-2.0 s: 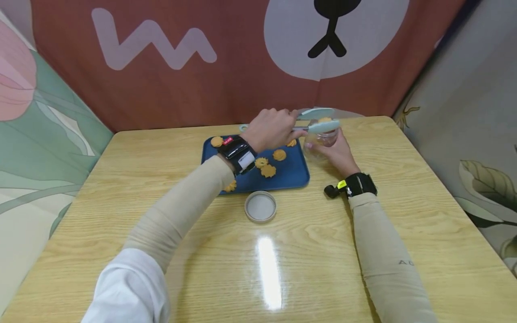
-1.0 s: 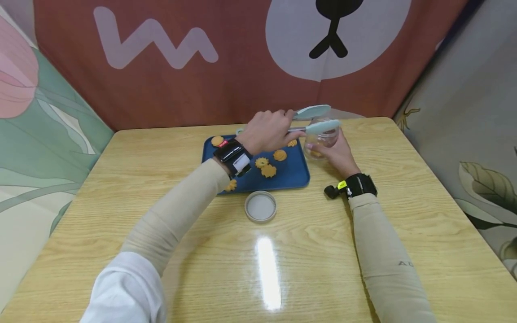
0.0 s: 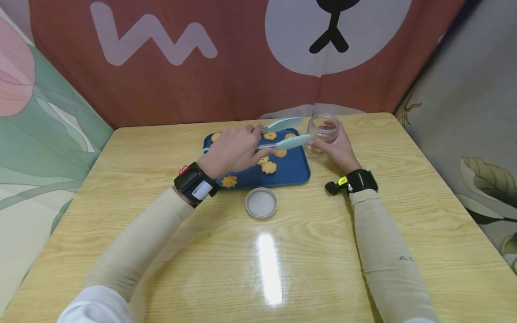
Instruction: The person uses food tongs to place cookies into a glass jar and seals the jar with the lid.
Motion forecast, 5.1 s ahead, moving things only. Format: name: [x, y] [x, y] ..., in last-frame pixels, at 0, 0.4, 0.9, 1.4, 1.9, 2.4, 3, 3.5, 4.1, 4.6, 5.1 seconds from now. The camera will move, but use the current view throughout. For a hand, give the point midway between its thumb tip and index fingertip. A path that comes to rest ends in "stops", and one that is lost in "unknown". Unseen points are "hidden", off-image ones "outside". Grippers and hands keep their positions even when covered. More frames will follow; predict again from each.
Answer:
mint green food tongs: hidden [254, 153] [251, 168] [246, 172] [247, 173] [247, 172] [246, 170] [245, 168] [249, 161] [255, 148] [266, 132]
flower-shaped butter cookie: [269, 167] [269, 167] [269, 167] [269, 167] [269, 167] [268, 165] [267, 164] [267, 161] [272, 153] [279, 140] [289, 124]

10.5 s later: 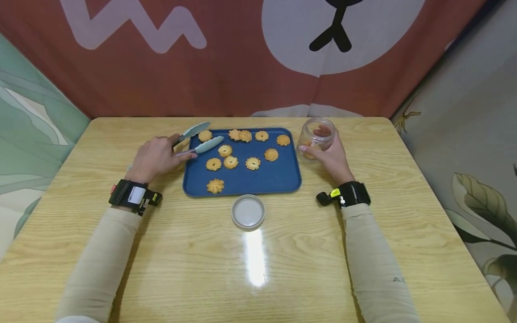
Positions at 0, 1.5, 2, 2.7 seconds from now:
mint green food tongs: [186, 146] [184, 142] [195, 136] [232, 125]
round ridged butter cookie: [205, 135] [205, 133] [218, 126] [258, 113]
left hand: [189, 149] [187, 148] [200, 143] [237, 131]

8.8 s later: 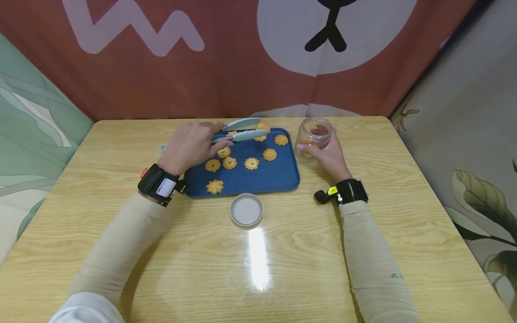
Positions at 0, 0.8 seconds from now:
mint green food tongs: [226, 135] [259, 126]
round ridged butter cookie: [263, 127] [298, 118]
left hand: [232, 136] [262, 127]

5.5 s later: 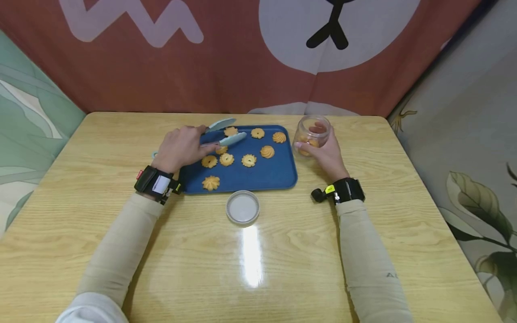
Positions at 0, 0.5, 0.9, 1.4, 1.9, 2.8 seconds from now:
mint green food tongs: [211, 139] [209, 139] [205, 135] [204, 133] [208, 130] [246, 117]
left hand: [214, 140] [213, 141] [209, 141] [210, 138] [214, 135] [251, 124]

